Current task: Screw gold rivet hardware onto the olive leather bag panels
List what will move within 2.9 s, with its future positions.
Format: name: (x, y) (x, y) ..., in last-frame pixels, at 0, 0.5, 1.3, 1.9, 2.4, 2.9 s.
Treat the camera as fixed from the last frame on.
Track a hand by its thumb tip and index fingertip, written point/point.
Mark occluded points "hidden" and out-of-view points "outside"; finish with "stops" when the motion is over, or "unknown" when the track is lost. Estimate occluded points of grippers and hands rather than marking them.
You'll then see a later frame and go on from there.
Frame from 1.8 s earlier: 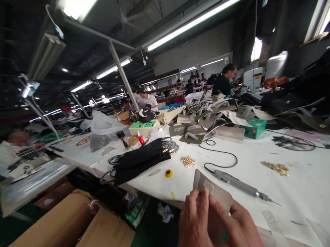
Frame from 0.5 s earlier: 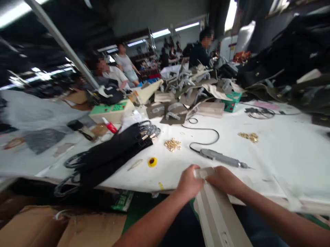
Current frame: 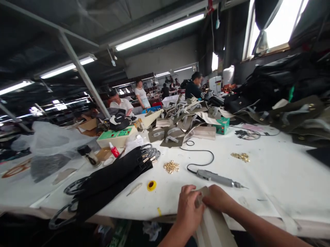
olive leather bag panel with beige backing: (212, 225) (212, 234) (211, 228) (212, 226) stops
left hand: (199, 205)/(201, 193) (202, 199)/(202, 194) stops
right hand: (204, 199)/(205, 203) (220, 183)/(223, 186) (250, 168)/(246, 162) (263, 169)/(260, 168) (263, 168)/(256, 164) (263, 172)/(261, 174)

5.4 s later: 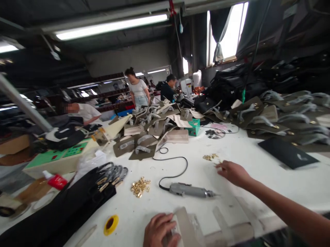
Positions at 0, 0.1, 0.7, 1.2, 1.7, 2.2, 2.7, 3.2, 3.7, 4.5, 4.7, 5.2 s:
olive leather bag panel with beige backing: (183, 235) (182, 240) (184, 243) outside outside outside stops
right hand: (218, 168)/(214, 168) (221, 159)/(218, 156) (226, 153)/(228, 150) (228, 151)/(228, 152) (233, 165)/(233, 166) (239, 162)/(238, 162) (232, 164)/(229, 164) (231, 166)/(229, 168) (231, 164)/(229, 165) (239, 159)/(238, 158) (238, 161)/(237, 162) (237, 170)/(237, 173)

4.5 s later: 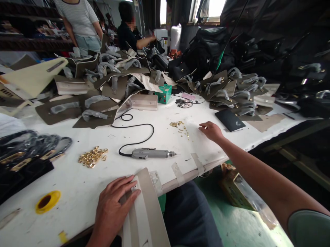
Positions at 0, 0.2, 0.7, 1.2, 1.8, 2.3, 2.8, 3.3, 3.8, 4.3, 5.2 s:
right hand: (200, 128)/(199, 127) (199, 130)/(198, 130) (197, 137)/(196, 139) (195, 141)/(195, 142) (195, 140)/(195, 141) (195, 140)/(195, 141) (199, 132)/(198, 132) (195, 131)/(194, 132) unknown

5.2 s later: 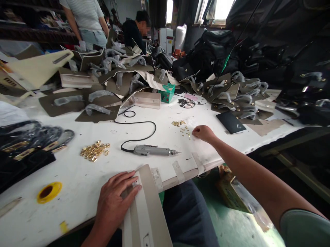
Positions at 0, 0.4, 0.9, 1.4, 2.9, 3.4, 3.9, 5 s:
olive leather bag panel with beige backing: (145, 209) (145, 208) (143, 202) (145, 206) hidden (143, 192) (144, 207) (146, 213)
right hand: (194, 134)/(194, 134) (193, 133)/(193, 136) (193, 124)/(194, 123) (193, 125)/(193, 125) (189, 134)/(188, 136) (189, 133)/(189, 136) (191, 133)/(189, 133) (191, 131)/(191, 132)

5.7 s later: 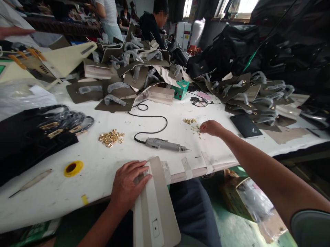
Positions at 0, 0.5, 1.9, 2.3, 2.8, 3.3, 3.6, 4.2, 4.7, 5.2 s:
olive leather bag panel with beige backing: (153, 202) (155, 209) (157, 211) (156, 211) (157, 211) (151, 194) (152, 196) (157, 208) (158, 208) (157, 211)
gray corded electric screwdriver: (166, 145) (166, 145) (166, 145) (166, 145) (166, 145) (166, 145) (166, 145) (165, 149) (172, 133) (159, 145)
small gold rivet screw: hidden (199, 129) (147, 172) (147, 172) (147, 172) hidden hidden hidden hidden hidden
left hand: (147, 175)/(148, 169) (149, 178)/(149, 170) (152, 180)/(149, 171) (151, 179)/(149, 170) (150, 179)/(149, 171) (151, 184)/(148, 175) (151, 185)/(147, 176) (151, 180)/(148, 173) stops
right hand: (201, 132)/(200, 131) (203, 129)/(204, 132) (148, 172)/(152, 174) (149, 172)/(151, 174) (149, 171)/(151, 175) (148, 175)/(150, 175) (148, 174)/(150, 175) (159, 156)/(161, 148) (171, 135)/(162, 140) (136, 157)/(145, 157)

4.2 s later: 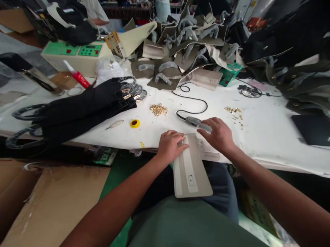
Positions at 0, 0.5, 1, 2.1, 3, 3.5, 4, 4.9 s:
gray corded electric screwdriver: (204, 126) (219, 109) (207, 114) (203, 117) (205, 118) (206, 119) (197, 118) (202, 126)
left hand: (187, 146)/(186, 140) (188, 146)/(187, 140) (188, 146)/(187, 141) (188, 145)/(186, 140) (189, 145)/(187, 141) (189, 145)/(187, 141) (188, 145)/(187, 140) (177, 145)/(174, 138)
right hand: (198, 130)/(200, 124) (223, 108)/(209, 113) (190, 118)/(193, 123) (184, 123)/(188, 130) (184, 126)/(191, 132) (185, 126)/(190, 130) (182, 125)/(189, 132) (197, 155)/(197, 143)

